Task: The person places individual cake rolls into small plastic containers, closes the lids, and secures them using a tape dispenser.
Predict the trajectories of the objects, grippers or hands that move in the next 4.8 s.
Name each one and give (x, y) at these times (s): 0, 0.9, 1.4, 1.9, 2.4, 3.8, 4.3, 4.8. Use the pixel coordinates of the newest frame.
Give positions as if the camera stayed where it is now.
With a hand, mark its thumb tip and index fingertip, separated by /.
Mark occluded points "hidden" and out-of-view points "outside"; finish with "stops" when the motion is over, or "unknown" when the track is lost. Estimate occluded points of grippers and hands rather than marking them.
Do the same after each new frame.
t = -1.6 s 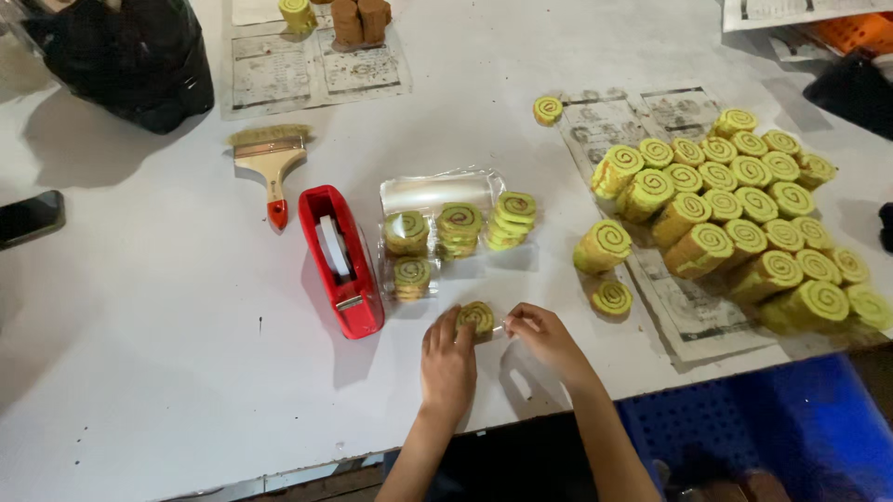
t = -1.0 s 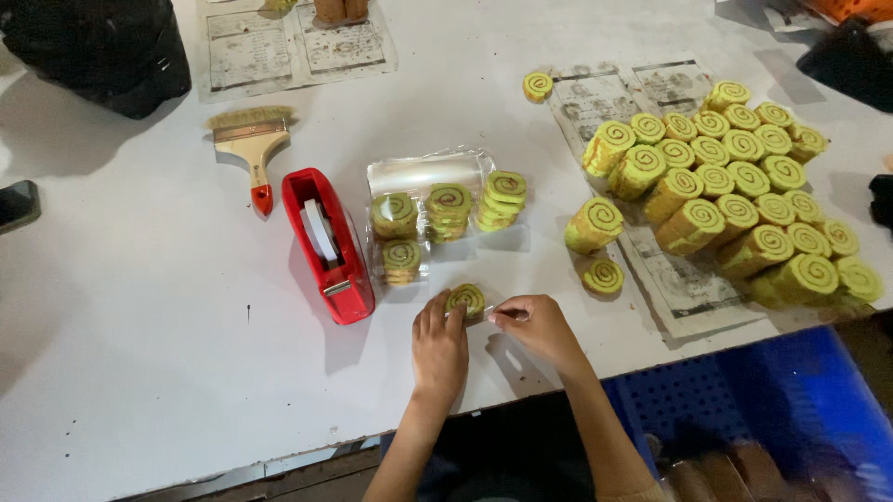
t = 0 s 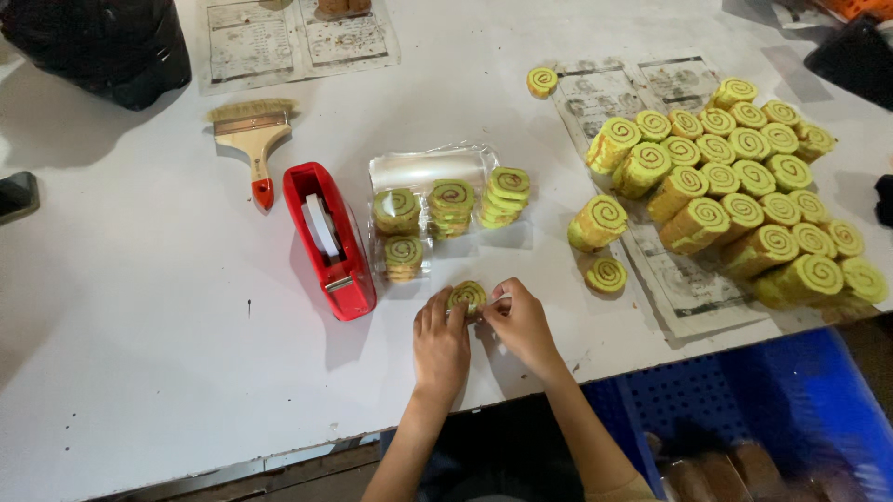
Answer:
green swirl cake slice in clear wrapper: (467, 297) (473, 295) (473, 290) (472, 290) (476, 302) (431, 249) (398, 247) (402, 249)
left hand: (465, 316)/(464, 305) (474, 316)/(467, 296) (468, 300)/(467, 296) (460, 304)/(461, 299) (466, 314)/(464, 303) (423, 288)/(422, 258) (408, 285)/(399, 258) (445, 299)/(454, 289)
right hand: (484, 311)/(492, 301) (483, 316)/(487, 301) (481, 296)/(491, 288) (477, 298)/(487, 288) (490, 307)/(492, 287) (439, 259)/(446, 231) (410, 261)/(411, 247) (467, 138)/(457, 133)

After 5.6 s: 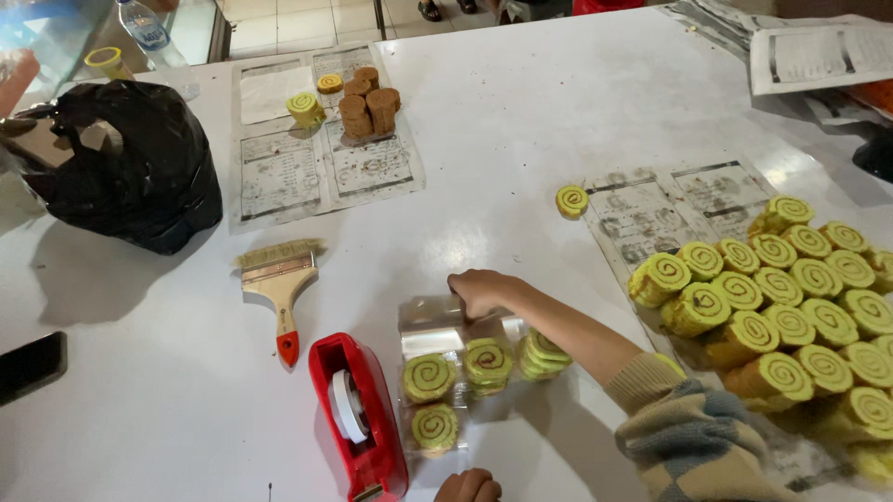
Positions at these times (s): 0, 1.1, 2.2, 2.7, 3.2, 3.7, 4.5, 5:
stack of clear plastic wrappers: (449, 321) (573, 406) outside outside outside stops
green swirl cake slice: (672, 451) (672, 451) (672, 451) (672, 451) (672, 451) (672, 451) (677, 451) (569, 495)
left hand: (499, 495)/(495, 496) outside/(521, 471) outside outside outside outside outside outside
right hand: (474, 318)/(461, 303) (598, 446)/(596, 414) outside outside outside outside (663, 471)/(687, 435) outside/(576, 471)

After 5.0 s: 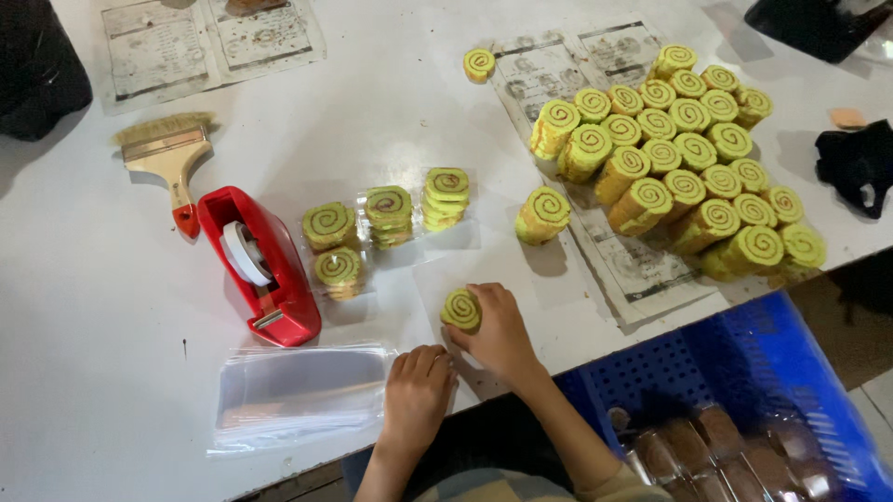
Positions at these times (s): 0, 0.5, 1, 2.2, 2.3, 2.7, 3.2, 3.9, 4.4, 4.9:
left hand: (445, 366)/(447, 364) (445, 370)/(444, 375) (445, 324)/(439, 311) (424, 282)/(423, 272) (416, 267)/(421, 270) (444, 290)/(445, 281) (444, 322)/(450, 316) (450, 331)/(453, 328) (446, 336)/(452, 329) (433, 349)/(448, 329)
right hand: (448, 328)/(468, 289) (461, 332)/(468, 296) (486, 309)/(486, 307) (449, 344)/(437, 317) (448, 343)/(437, 317) (449, 343)/(443, 318) (454, 346)/(452, 317) (471, 326)/(466, 329) (459, 329)/(456, 319) (270, 294)/(306, 313)

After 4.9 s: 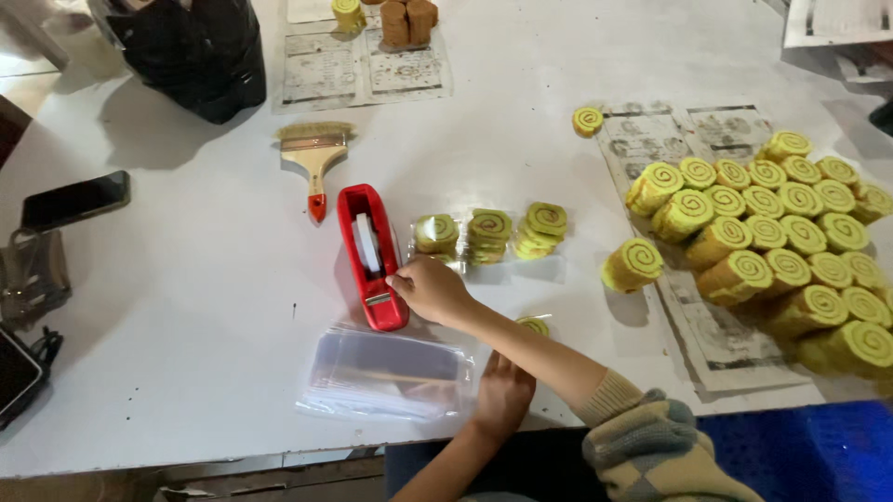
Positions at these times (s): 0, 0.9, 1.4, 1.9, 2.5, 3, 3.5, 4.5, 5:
left hand: (511, 365)/(529, 349) (520, 403)/(526, 380) (534, 382)/(528, 349) (523, 396)/(523, 367) (523, 356)/(525, 351) (524, 357)/(529, 345) (522, 354)/(528, 342) stops
right hand: (388, 279)/(415, 302) (382, 318)/(390, 323) (384, 311)/(383, 310) (387, 315)/(397, 321) (524, 316)/(526, 327) (541, 345)/(545, 355) (539, 347)/(549, 368) (545, 360)/(542, 356) (549, 358)/(548, 367)

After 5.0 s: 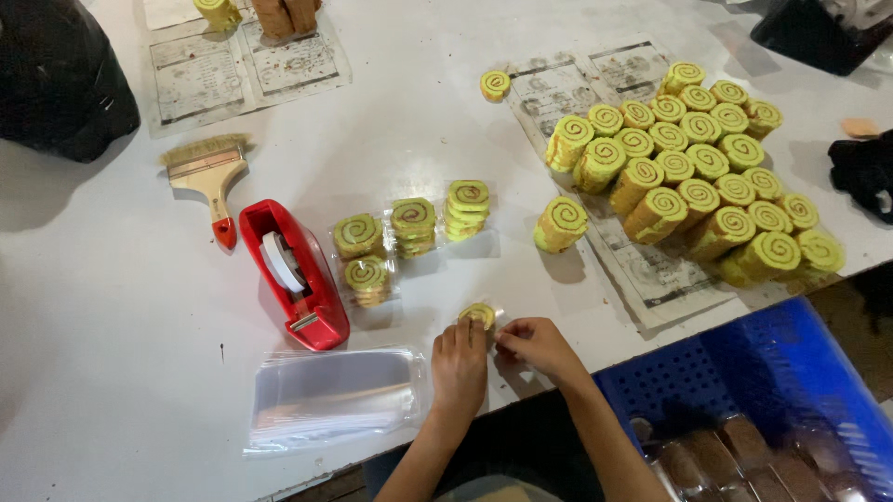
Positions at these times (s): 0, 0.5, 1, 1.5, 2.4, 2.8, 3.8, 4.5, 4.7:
green swirl cake slice: (477, 318) (489, 330) (482, 352) (381, 265) (359, 275) stops
single clear plastic wrapper: (480, 317) (491, 328) (482, 352) (381, 265) (360, 275) stops
single clear plastic wrapper: hidden hidden hidden hidden hidden (361, 363) (489, 321) (495, 314) (495, 314)
left hand: (472, 332)/(476, 323) (483, 341)/(482, 330) (470, 361)/(481, 351) (352, 357)/(353, 343) (365, 357)/(375, 331) (319, 400)/(311, 382) (490, 369)/(491, 344) (481, 358)/(494, 345) (501, 379)/(502, 355)
right hand: (496, 333)/(497, 342) (493, 336)/(497, 337) (487, 360)/(481, 346) (400, 274)/(394, 264) (400, 317)/(398, 312) (378, 358)/(383, 352) (511, 326)/(521, 322) (558, 235)/(568, 193) (560, 232)/(573, 185)

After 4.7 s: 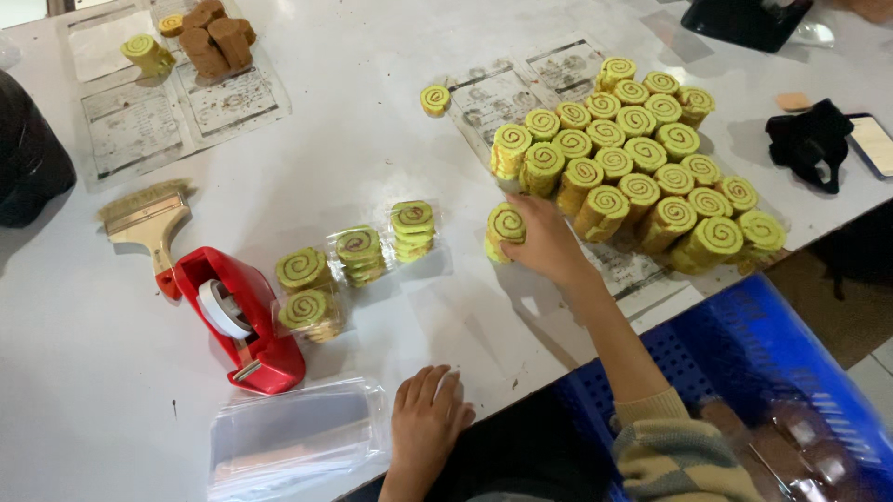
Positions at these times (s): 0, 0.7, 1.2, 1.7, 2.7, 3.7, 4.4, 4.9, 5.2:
green swirl cake slice: (508, 224) (452, 339) (452, 339) (450, 340) (456, 332) (453, 334) (458, 341) (446, 337) (440, 336)
left hand: (460, 400)/(456, 375) (453, 391)/(451, 399) (450, 369)/(448, 363) (434, 342)/(429, 339) (428, 310)/(431, 304) (462, 357)/(460, 348) (459, 363)/(463, 356) (442, 382)/(442, 358) (414, 379)/(411, 356)
right hand: (502, 243)/(509, 195) (464, 358)/(433, 327) (473, 354)/(467, 346) (463, 334)/(454, 316) (458, 374)/(445, 347) (465, 364)/(462, 340) (476, 352)/(475, 350) (387, 364)/(373, 357) (248, 352)/(263, 345)

